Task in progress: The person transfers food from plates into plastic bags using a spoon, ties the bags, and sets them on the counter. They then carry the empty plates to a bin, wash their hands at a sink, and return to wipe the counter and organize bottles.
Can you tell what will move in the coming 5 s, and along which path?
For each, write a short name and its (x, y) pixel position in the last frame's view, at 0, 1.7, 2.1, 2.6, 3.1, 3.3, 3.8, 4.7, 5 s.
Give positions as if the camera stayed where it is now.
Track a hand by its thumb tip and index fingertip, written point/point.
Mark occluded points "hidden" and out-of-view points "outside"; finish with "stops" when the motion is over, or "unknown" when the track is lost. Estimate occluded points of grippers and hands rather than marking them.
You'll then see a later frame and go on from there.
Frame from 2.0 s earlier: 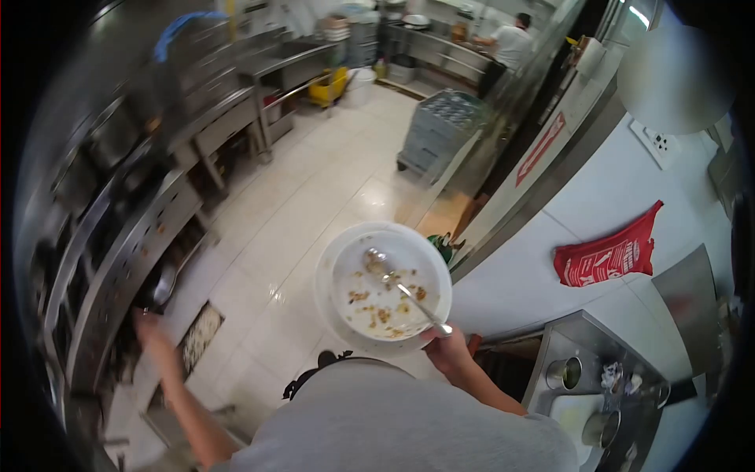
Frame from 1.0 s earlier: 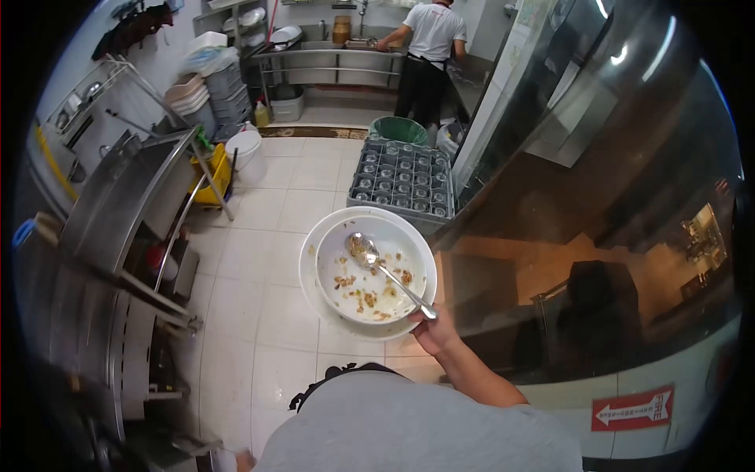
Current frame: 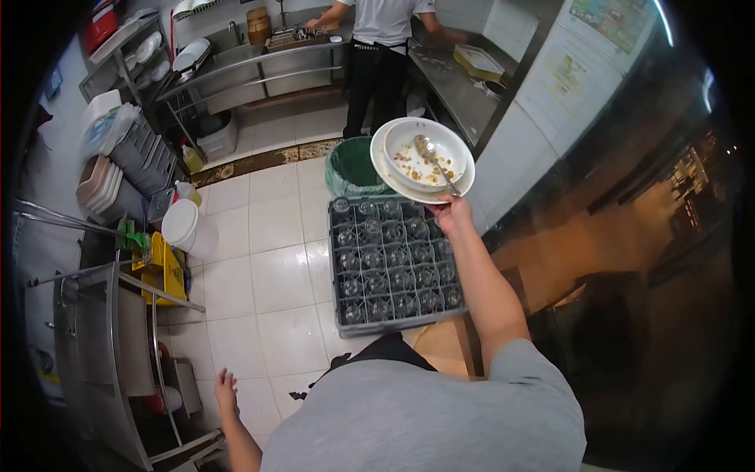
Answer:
left hand: (229, 374)/(226, 368) outside outside outside (193, 458)/(198, 460) (152, 445)/(157, 448) (92, 391)/(92, 395) (90, 327)/(92, 327) (97, 377)/(99, 380)
right hand: (442, 196)/(441, 184) (326, 215)/(323, 215) (169, 388)/(174, 388) (113, 350)/(117, 351) (80, 338)/(81, 338) (82, 324)/(82, 321) (86, 320)/(86, 319) (94, 319)/(96, 317) (86, 319)/(88, 318)

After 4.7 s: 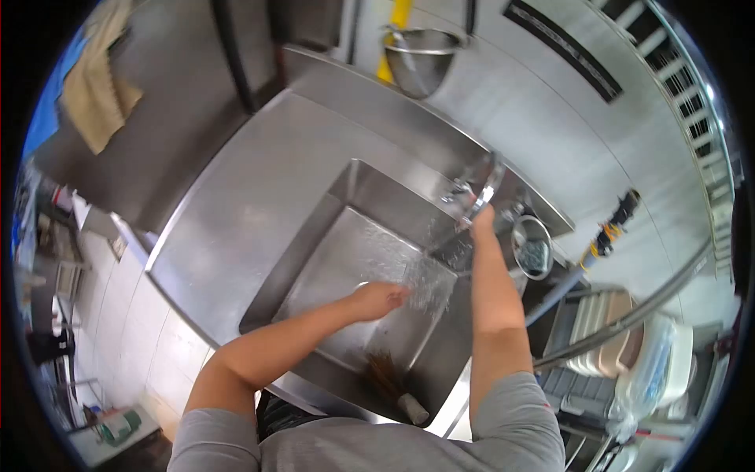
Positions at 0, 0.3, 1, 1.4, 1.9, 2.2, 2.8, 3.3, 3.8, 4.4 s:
chrome faucet handle: (461, 191) (466, 186) (270, 315) hidden hidden hidden hidden hidden hidden hidden
left hand: (405, 303)/(409, 293) (225, 336)/(224, 320) outside (143, 432)/(145, 429) (164, 467)/(168, 469) (135, 439)/(140, 442) (82, 400)/(86, 404) unknown
right hand: (468, 201)/(469, 203) (479, 170)/(479, 178) (174, 277)/(179, 256) (191, 375)/(195, 370) (95, 296)/(96, 291) (66, 329)/(68, 328) (52, 304)/(53, 300) unknown

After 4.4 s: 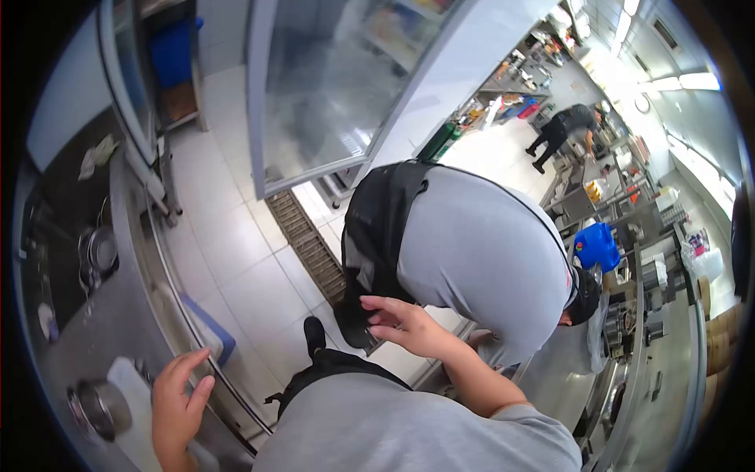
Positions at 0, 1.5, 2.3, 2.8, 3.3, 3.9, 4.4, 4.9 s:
left hand: (212, 384)/(203, 355) (338, 136)/(340, 136) (394, 142)/(391, 144) (447, 129)/(444, 131) (459, 134)/(459, 136) (498, 108)/(491, 112) (492, 100)/(490, 106) (490, 114)/(487, 111)
right hand: (374, 332)/(366, 300) (454, 125)/(454, 122) (480, 140)/(480, 142) (484, 190)/(481, 191) (514, 171)/(513, 171) (535, 171)/(533, 174) (547, 147)/(547, 148) (542, 152)/(541, 154)

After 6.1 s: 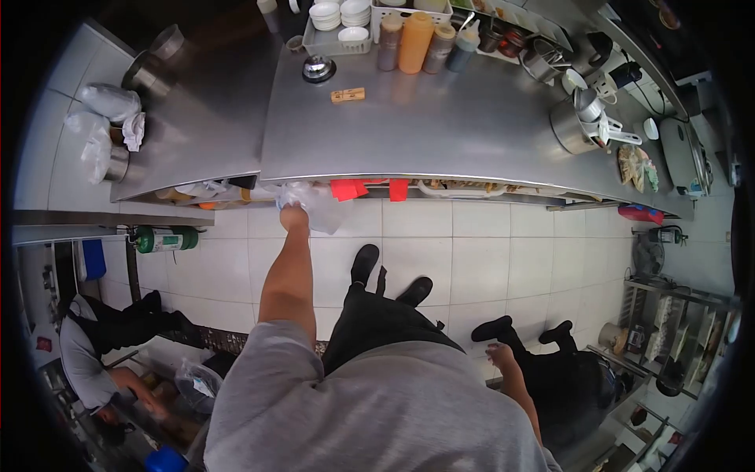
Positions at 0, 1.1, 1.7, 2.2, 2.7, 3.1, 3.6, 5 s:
translucent plastic carrier bag: (304, 203) (424, 237) (590, 308) (649, 248) (654, 197) (649, 178) (640, 185) (632, 163)
tied bag of greenish-yellow food: (638, 165) (638, 165) (638, 165) (638, 165) (638, 165) (640, 158) (640, 187) hidden
green and pink cloth: (650, 172) (650, 172) (650, 172) (650, 172) (650, 172) (650, 172) (650, 172) (642, 132)
left hand: (300, 202)/(292, 205) (416, 291)/(420, 286) (564, 292)/(577, 275) (635, 230)/(648, 195) (658, 192)/(661, 191) (660, 196)/(656, 170) (650, 195)/(645, 168) (640, 168)/(638, 164)
right hand: (485, 352)/(485, 348) (464, 252)/(457, 252) (595, 344)/(596, 336) (665, 269)/(662, 261) (664, 195)/(661, 189) (647, 155)/(643, 146) (658, 171)/(658, 165) (638, 127)/(643, 125)

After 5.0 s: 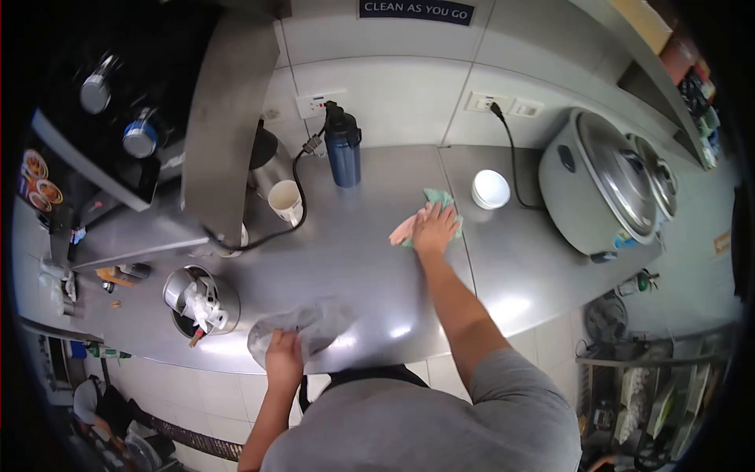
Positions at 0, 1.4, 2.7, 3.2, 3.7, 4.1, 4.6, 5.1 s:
translucent plastic carrier bag: (301, 330) (441, 152) stops
green and pink cloth: (429, 221) (532, 288) (619, 324) (522, 295) (371, 288) (271, 246) (333, 366) (434, 271)
steel pot holding ladles and utensils: (202, 303) (202, 303) (202, 303) (202, 303) (202, 303) (202, 303) (205, 304) (165, 372)
left hand: (300, 341)/(295, 334) (481, 192)/(476, 188) (487, 194)/(476, 203) (515, 302)/(517, 285) (355, 399)/(347, 377) (263, 452)/(254, 441) (195, 336)/(193, 328) (177, 405)/(178, 405)
right hand: (421, 215)/(442, 203) (514, 291)/(530, 274) (626, 311)/(621, 315) (512, 317)/(516, 296) (359, 318)/(350, 294) (253, 270)/(246, 257) (320, 375)/(325, 362) (411, 266)/(430, 253)

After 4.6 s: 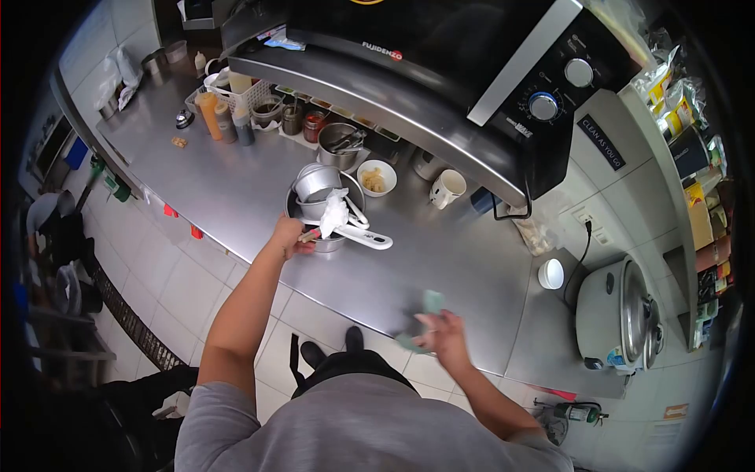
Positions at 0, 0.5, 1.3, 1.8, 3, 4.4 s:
green and pink cloth: (423, 323) (499, 304) (200, 187) (434, 344) (482, 321) (482, 321)
steel pot holding ladles and utensils: (326, 208) (247, 233) (136, 228) (228, 214) (474, 251) (474, 251)
left hand: (305, 226)/(297, 218) (231, 273)/(234, 273) (127, 263)/(127, 255) (197, 235)/(203, 227) (312, 221)/(327, 217) (207, 163)/(202, 139)
right hand: (427, 323)/(428, 316) (494, 289)/(506, 289) (182, 211)/(182, 195) (435, 334)/(437, 329) (398, 262)/(407, 241) (45, 166)/(58, 137)

